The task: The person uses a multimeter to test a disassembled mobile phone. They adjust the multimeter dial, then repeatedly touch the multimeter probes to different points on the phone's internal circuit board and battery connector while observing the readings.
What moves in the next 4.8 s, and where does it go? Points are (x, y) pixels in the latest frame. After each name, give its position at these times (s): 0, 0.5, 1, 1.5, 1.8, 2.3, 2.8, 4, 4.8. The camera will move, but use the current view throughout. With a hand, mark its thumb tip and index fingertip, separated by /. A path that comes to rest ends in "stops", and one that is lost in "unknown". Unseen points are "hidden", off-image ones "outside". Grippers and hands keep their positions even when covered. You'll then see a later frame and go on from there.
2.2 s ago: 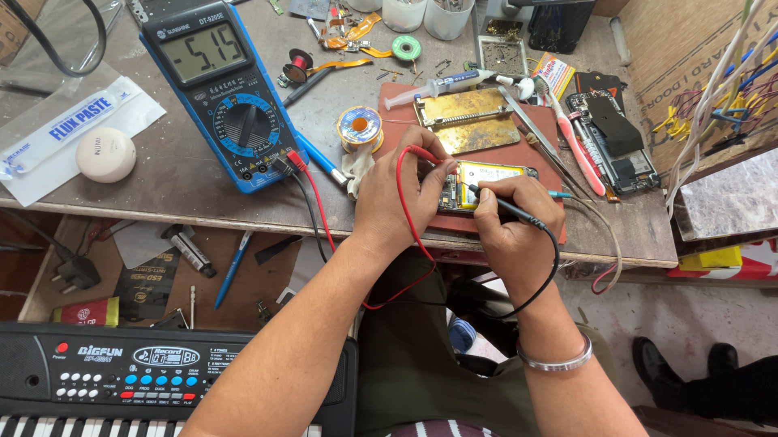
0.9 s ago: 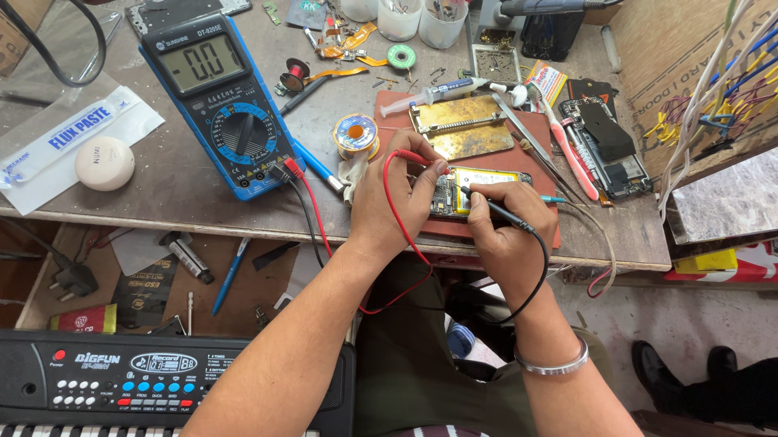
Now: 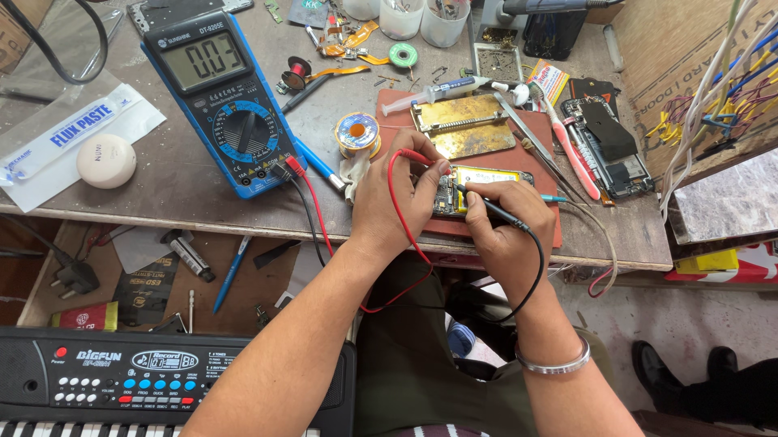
black multimeter probe: (494, 208) (495, 205) (496, 205) (495, 207) (495, 208) (493, 203) (477, 203) (484, 196) (477, 201)
right hand: (472, 196)/(473, 187) (474, 194)/(473, 185) (474, 191)/(474, 183) (473, 193)/(474, 186) (473, 196)/(475, 186) (472, 189)/(465, 169) (457, 196)/(452, 184) stops

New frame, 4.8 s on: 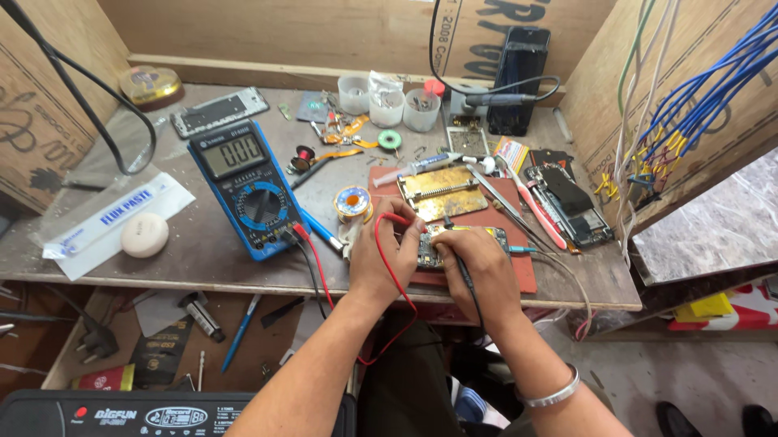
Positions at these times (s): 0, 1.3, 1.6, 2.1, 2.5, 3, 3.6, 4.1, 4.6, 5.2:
red multimeter probe: (400, 220) (400, 220) (399, 221) (400, 222) (395, 221) (397, 223) (395, 221) (398, 221) (403, 240) (425, 243)
black multimeter probe: (457, 254) (446, 256) (452, 256) (445, 258) (437, 260) (444, 259) (451, 256) (473, 246) stops
left hand: (420, 219)/(409, 218) (418, 220)/(406, 219) (418, 221)/(406, 219) (419, 221)/(407, 220) (416, 222)/(406, 221) (419, 222)/(407, 220) (417, 219)/(405, 219) (418, 216)/(409, 214) (422, 231)/(414, 230) (437, 244)/(435, 227)
right hand: (440, 247)/(438, 239) (433, 247)/(432, 238) (435, 249)/(435, 240) (432, 251)/(431, 244) (426, 252)/(422, 236) (431, 250)/(432, 239) (432, 251)/(433, 240) (465, 242)/(454, 225) (463, 239)/(452, 223) (460, 243)/(456, 215)

